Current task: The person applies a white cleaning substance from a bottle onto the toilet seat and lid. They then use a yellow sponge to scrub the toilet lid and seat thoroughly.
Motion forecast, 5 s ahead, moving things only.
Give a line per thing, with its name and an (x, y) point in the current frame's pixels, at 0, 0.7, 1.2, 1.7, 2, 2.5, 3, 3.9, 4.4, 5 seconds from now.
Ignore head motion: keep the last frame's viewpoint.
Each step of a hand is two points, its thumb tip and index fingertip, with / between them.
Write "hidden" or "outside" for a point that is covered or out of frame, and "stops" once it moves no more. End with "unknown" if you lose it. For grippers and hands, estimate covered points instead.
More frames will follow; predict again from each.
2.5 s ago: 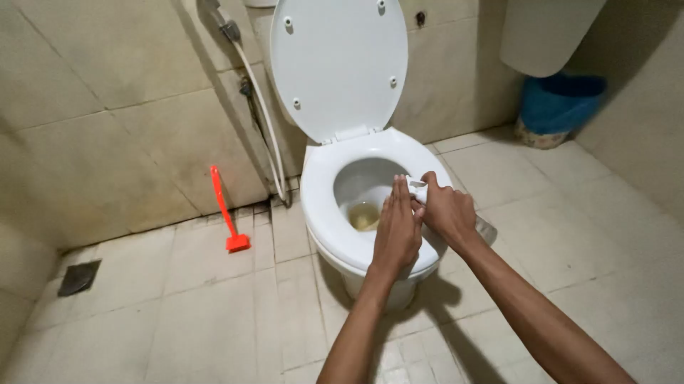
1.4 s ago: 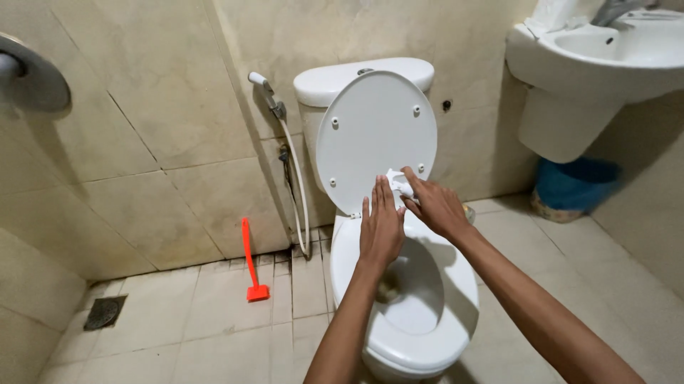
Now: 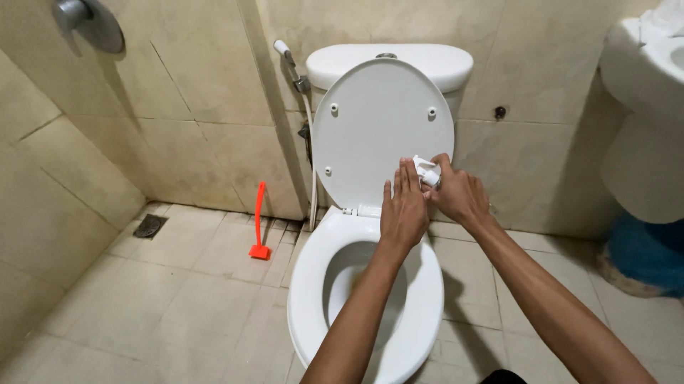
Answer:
clear spray bottle with white trigger head: (431, 177) (431, 177) (426, 172) (409, 161) (403, 158) (394, 159) (391, 158) (397, 150) (395, 147) (380, 149)
left hand: (427, 192)/(407, 161) (430, 191)/(407, 158) (423, 187)/(401, 152) (405, 177)/(381, 142) (399, 175)/(374, 141) (391, 174)/(367, 139) (387, 174)/(362, 139) (373, 167)/(370, 131) (378, 166)/(369, 127) (367, 169)/(354, 132)
right hand: (423, 189)/(436, 163) (422, 188)/(433, 161) (415, 182)/(431, 160) (397, 172)/(414, 148) (391, 169)/(411, 149) (384, 169)/(402, 143) (381, 171)/(397, 139) (390, 161)/(403, 139) (389, 156)/(404, 136) (375, 162)/(387, 139)

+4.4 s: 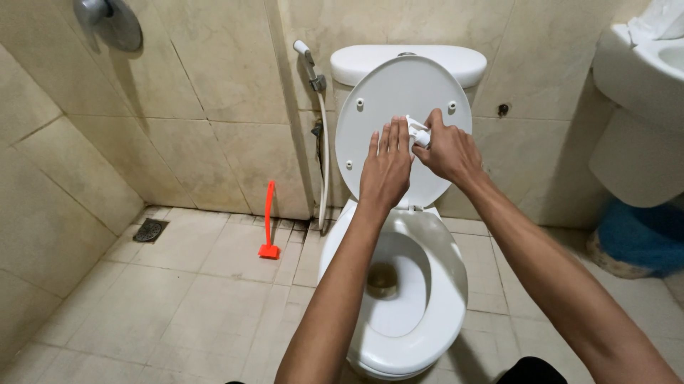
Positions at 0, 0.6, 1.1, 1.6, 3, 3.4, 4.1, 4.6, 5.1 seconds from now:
clear spray bottle with white trigger head: (422, 138) (407, 140) (395, 144) (389, 149) (373, 165) (369, 175) (365, 186) (368, 196) (371, 196)
left hand: (408, 155)/(401, 119) (396, 159)/(384, 123) (388, 163)/(372, 129) (384, 169)/(366, 134) (370, 185)/(349, 152) (365, 194)/(345, 164) (361, 205)/(340, 177) (364, 216)/(345, 186) (368, 218)/(347, 189)
right hand: (416, 147)/(431, 127) (404, 153)/(414, 130) (389, 157)/(396, 132) (385, 160)/(396, 141) (371, 177)/(377, 152) (367, 183)/(374, 166) (365, 195)/(366, 171) (365, 205)/(371, 188) (365, 205)/(373, 186)

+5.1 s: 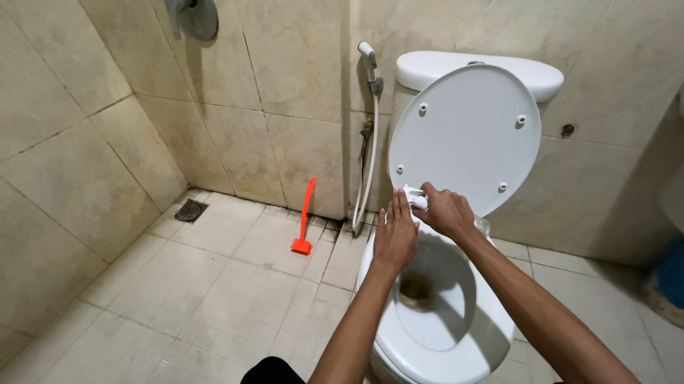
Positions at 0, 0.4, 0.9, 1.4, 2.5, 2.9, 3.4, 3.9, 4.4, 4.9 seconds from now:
clear spray bottle with white trigger head: (420, 202) (420, 210) (422, 218) (422, 215) (414, 200) (414, 211) (418, 228) (418, 237) (421, 244) (429, 247)
left hand: (416, 223)/(399, 191) (416, 231)/(399, 199) (417, 237)/(400, 206) (416, 237)/(401, 205) (409, 220)/(393, 188) (410, 231)/(394, 199) (413, 247)/(398, 216) (414, 256)/(399, 225) (416, 262)/(402, 232) (426, 266)/(411, 235)
right hand: (414, 210)/(424, 192) (414, 217)/(425, 202) (416, 225)/(425, 212) (417, 221)/(427, 205) (404, 206)/(416, 190) (407, 218)/(417, 200) (412, 236)/(421, 219) (412, 246)/(421, 226) (415, 253)/(423, 227) (421, 255)/(433, 239)

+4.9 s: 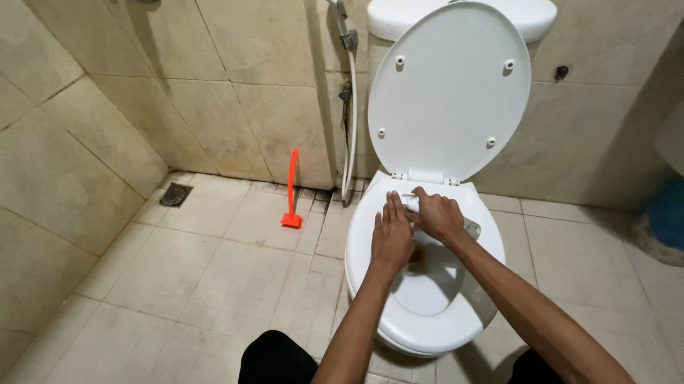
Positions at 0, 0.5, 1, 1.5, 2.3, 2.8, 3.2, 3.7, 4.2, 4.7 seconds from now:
clear spray bottle with white trigger head: (413, 205) (424, 206) (436, 203) (443, 203) (479, 209) (482, 210) (485, 198) (500, 170) (507, 148) (497, 144)
left hand: (410, 225)/(392, 195) (421, 224)/(404, 194) (435, 218)/(418, 189) (440, 223)/(421, 191) (476, 230)/(461, 198) (478, 231)/(462, 197) (480, 220)/(465, 185) (495, 195)/(480, 157) (500, 173)/(484, 132) (493, 169)/(475, 127)
right hand: (405, 213)/(417, 196) (418, 215)/(431, 196) (428, 211)/(441, 196) (435, 213)/(447, 190) (469, 216)/(487, 200) (472, 216)/(487, 198) (475, 206)/(494, 180) (489, 179)/(507, 147) (494, 160)/(514, 132) (484, 154)/(505, 131)

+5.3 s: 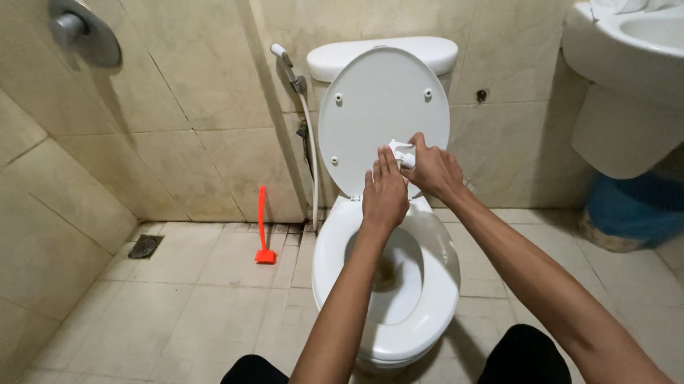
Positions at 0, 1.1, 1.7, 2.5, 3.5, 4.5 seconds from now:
clear spray bottle with white trigger head: (407, 160) (383, 168) (374, 174) (385, 172) (406, 180) (400, 187)
left hand: (404, 180)/(384, 148) (380, 191)/(360, 160) (373, 196)/(350, 166) (386, 194)/(363, 164) (405, 202)/(385, 171) (399, 205)/(379, 178)
right hand: (401, 170)/(413, 144) (376, 179)/(389, 158) (366, 185)/(379, 163) (378, 184)/(390, 159) (398, 189)/(412, 168) (391, 196)/(404, 178)

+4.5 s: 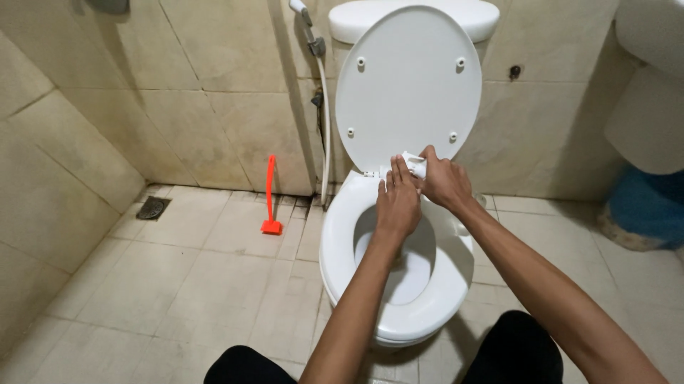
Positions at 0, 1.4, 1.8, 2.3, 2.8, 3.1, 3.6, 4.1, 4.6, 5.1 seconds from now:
clear spray bottle with white trigger head: (419, 170) (396, 160) (388, 159) (384, 168) (388, 176) (395, 179) (401, 185) (410, 192) (419, 197) (424, 194)
left hand: (417, 188)/(397, 159) (395, 184)/(374, 151) (388, 181)/(365, 150) (383, 187)/(361, 158) (386, 197)/(366, 167) (391, 201)/(373, 171) (399, 206)/(381, 176) (407, 213)/(391, 181) (408, 207)/(396, 179) (407, 215)/(398, 179)
right hand: (408, 178)/(423, 160) (386, 167)/(401, 152) (379, 168)/(393, 150) (375, 177)/(388, 157) (379, 187)/(393, 166) (385, 189)/(399, 171) (393, 195)/(405, 182) (406, 208)/(409, 176) (412, 212)/(425, 168) (423, 209)/(425, 181)

